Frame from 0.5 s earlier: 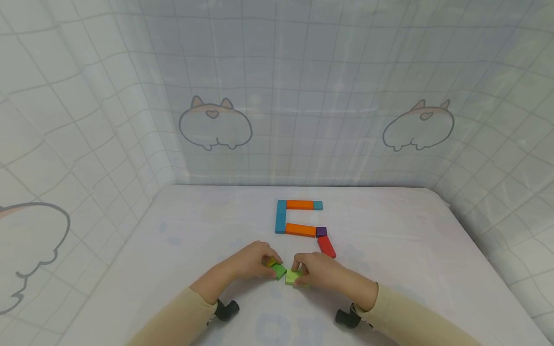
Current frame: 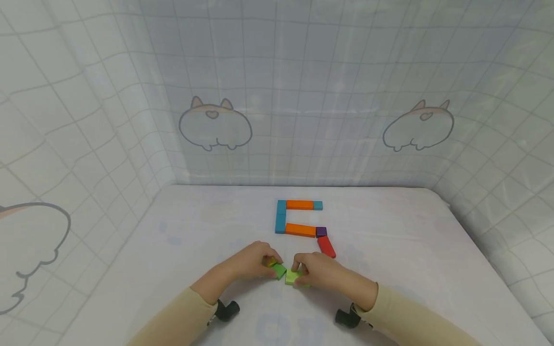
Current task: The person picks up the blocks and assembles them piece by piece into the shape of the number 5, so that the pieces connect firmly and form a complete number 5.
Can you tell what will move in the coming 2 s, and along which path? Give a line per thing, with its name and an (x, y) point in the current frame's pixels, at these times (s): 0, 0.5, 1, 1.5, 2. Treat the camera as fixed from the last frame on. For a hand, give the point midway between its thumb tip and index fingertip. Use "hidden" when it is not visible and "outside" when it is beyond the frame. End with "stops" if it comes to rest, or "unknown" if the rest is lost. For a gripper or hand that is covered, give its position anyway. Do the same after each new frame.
left hand: (272, 273) (267, 262) stops

